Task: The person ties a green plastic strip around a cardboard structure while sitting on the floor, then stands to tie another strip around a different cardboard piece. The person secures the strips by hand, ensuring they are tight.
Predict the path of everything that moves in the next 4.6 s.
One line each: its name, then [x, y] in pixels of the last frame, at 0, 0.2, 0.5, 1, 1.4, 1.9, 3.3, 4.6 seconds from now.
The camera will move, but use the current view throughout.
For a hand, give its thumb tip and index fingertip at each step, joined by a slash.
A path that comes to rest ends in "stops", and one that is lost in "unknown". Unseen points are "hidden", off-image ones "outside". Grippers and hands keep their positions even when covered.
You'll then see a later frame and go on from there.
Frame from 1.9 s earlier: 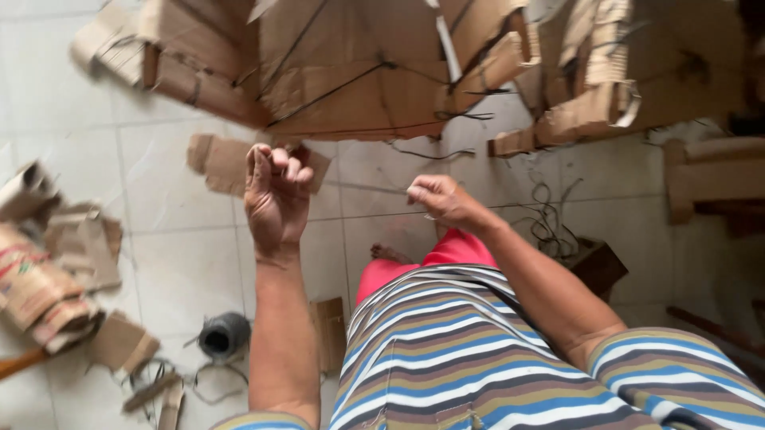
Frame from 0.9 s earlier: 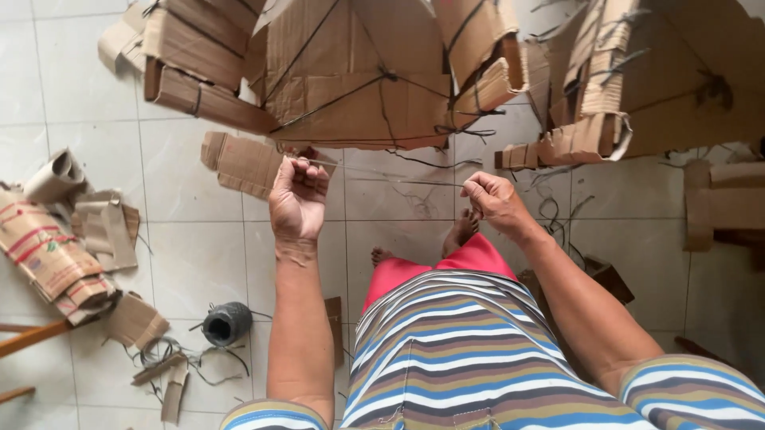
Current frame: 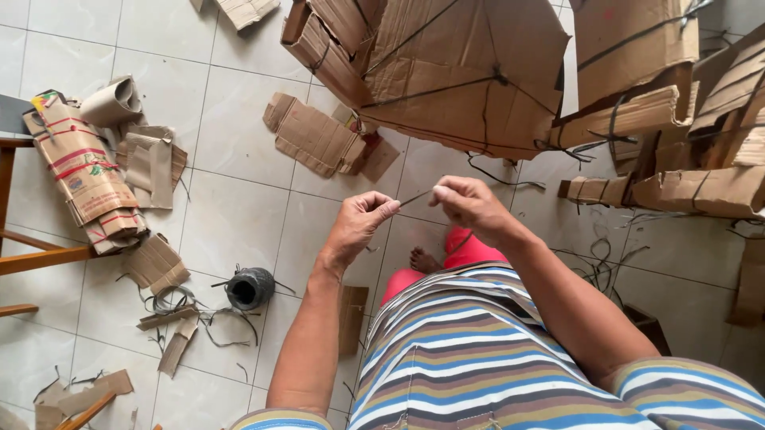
thin dark plastic string: [415, 198] [426, 160] [380, 120] [351, 50] [215, 25] outside hidden hidden
left hand: [401, 201]/[398, 206] [390, 174]/[387, 180] [382, 117]/[381, 123] [339, 57]/[340, 65] [171, 23]/[179, 32] outside/[43, 3] outside outside
right hand: [437, 188]/[432, 201] [465, 142]/[459, 152] [409, 113]/[409, 83] [353, 40]/[354, 59] [237, 15]/[239, 34] outside outside outside

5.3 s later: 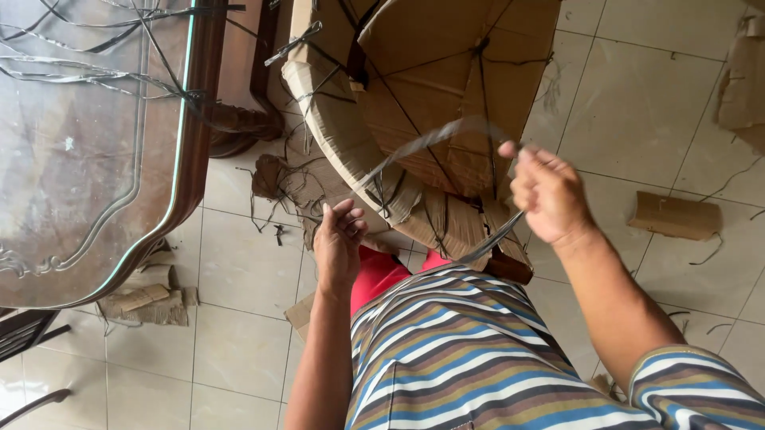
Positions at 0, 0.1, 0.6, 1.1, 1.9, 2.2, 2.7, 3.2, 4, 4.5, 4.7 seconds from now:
grey-green plastic strip: [514, 155] [538, 113] [395, 118] [387, 124] [370, 137] [354, 158] [333, 166] [336, 150] [340, 161] [328, 159] [330, 161]
left hand: [325, 205]/[349, 202] [319, 204]/[342, 201] [334, 189]/[346, 189] [343, 132]/[362, 141] [297, 163]/[311, 162] [320, 162]/[328, 162] [343, 161]/[347, 174] [331, 153]/[343, 171] [323, 145]/[338, 158] [314, 141]/[332, 157] [318, 141]/[331, 154]
right hand: [524, 151]/[506, 146] [544, 122]/[529, 113] [403, 144]/[404, 139] [394, 150]/[402, 153] [398, 142]/[401, 147] [368, 163]/[370, 172] [324, 146]/[328, 163] [338, 150]/[335, 139] [350, 149]/[349, 153] [331, 162]/[328, 153] [337, 159]/[336, 158]

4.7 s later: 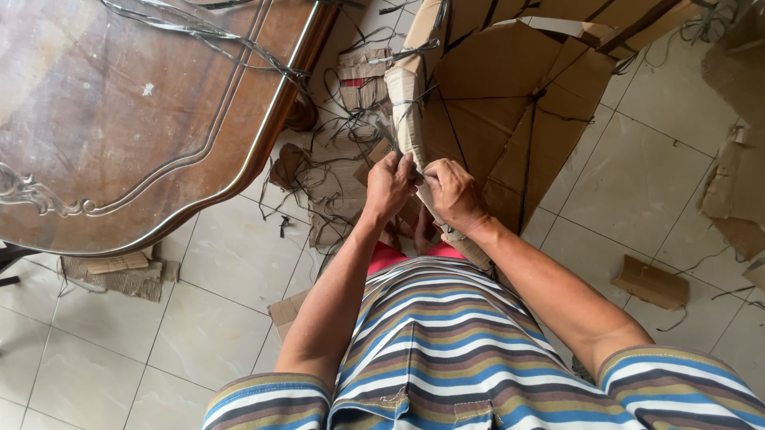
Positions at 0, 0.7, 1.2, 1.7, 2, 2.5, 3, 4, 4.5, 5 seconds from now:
grey-green plastic strip: [417, 177] [417, 191] [422, 190] [419, 182] [421, 179] [415, 173] [411, 167] [427, 162] [434, 165] [426, 158]
left hand: [410, 154]/[415, 169] [395, 153]/[393, 152] [427, 204]/[416, 195] [404, 193]/[400, 206] [388, 191]/[388, 207] [389, 149]/[399, 163] [410, 165]/[409, 159] [431, 178]/[429, 180] [430, 164]/[430, 179] [431, 164]/[434, 177]
right hand: [426, 177]/[426, 175] [426, 192]/[426, 195] [423, 187]/[419, 192] [429, 170]/[445, 173] [446, 153]/[455, 171] [421, 171]/[425, 166] [413, 169]/[414, 178] [426, 140]/[419, 141] [440, 157]/[435, 158] [439, 165]/[433, 135]

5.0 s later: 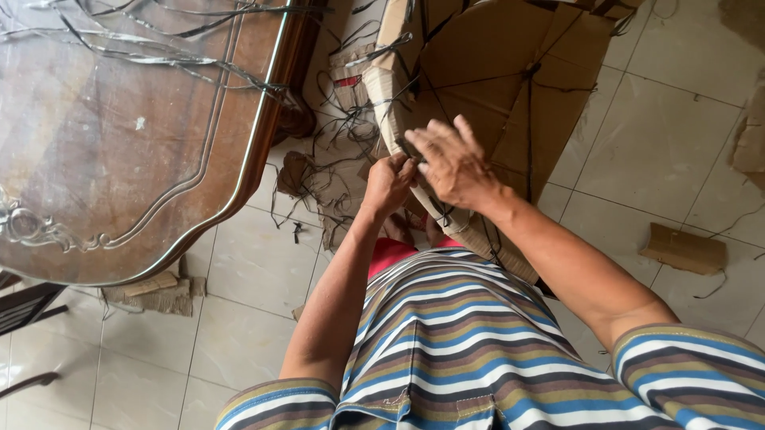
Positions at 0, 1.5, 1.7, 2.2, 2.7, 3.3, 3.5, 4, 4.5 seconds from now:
grey-green plastic strip: [411, 156] [409, 175] [413, 174] [412, 171] [410, 169] [416, 174] [416, 174] [427, 167] [421, 176]
left hand: [416, 162]/[421, 175] [408, 178]/[402, 160] [412, 179]/[404, 160] [414, 177]/[403, 160] [410, 177]/[393, 162] [407, 189]/[393, 178] [406, 192]/[394, 182] [389, 210]/[375, 199] [327, 234]/[327, 232]
right hand: [423, 162]/[413, 134] [423, 177]/[420, 175] [422, 178]/[418, 175] [418, 177]/[415, 173] [421, 175]/[417, 161] [422, 142]/[421, 154] [423, 142]/[420, 152] [439, 141]/[444, 137] [366, 124]/[357, 119]

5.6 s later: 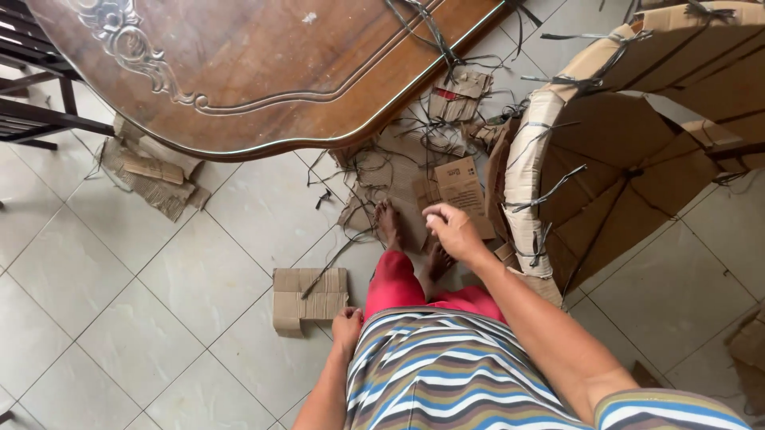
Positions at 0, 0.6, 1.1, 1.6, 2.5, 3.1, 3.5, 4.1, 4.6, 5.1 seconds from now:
grey-green plastic strip: hidden outside outside [430, 163] [603, 187] [514, 178] [497, 190] [520, 201] [521, 174] [523, 169]
left hand: [360, 308]/[360, 309] [328, 258]/[333, 258] [325, 210]/[329, 215] [444, 109]/[459, 125] [552, 177]/[539, 189] [502, 152]/[500, 166] [493, 166]/[491, 179] [503, 150]/[511, 166] [493, 134]/[509, 151] [528, 125]/[541, 149]
right hand: [432, 216]/[424, 210] outside outside [443, 211]/[446, 214] [661, 189]/[657, 202] [550, 176]/[551, 182] [509, 188]/[506, 195] [520, 179]/[517, 181] [581, 161]/[581, 156] [529, 180]/[528, 171]

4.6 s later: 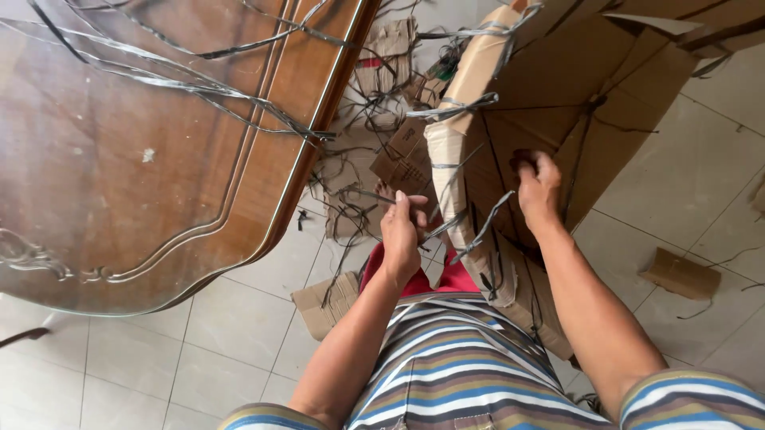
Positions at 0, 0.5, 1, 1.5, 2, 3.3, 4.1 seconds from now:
grey-green plastic strip: [445, 226] [440, 236] [433, 214] [460, 210] [475, 199] [461, 215] [457, 210]
left hand: [401, 194]/[425, 201] [422, 204]/[448, 217] [415, 218]/[430, 215] [473, 206]/[476, 215] [455, 226]/[459, 213] [464, 220]/[460, 223] [464, 229]/[452, 238]
right hand: [513, 164]/[513, 156] [455, 233]/[450, 224] [451, 205]/[442, 197] [452, 214]/[450, 227] [476, 198]/[463, 210] [470, 230]/[456, 214] [456, 195]/[453, 202]

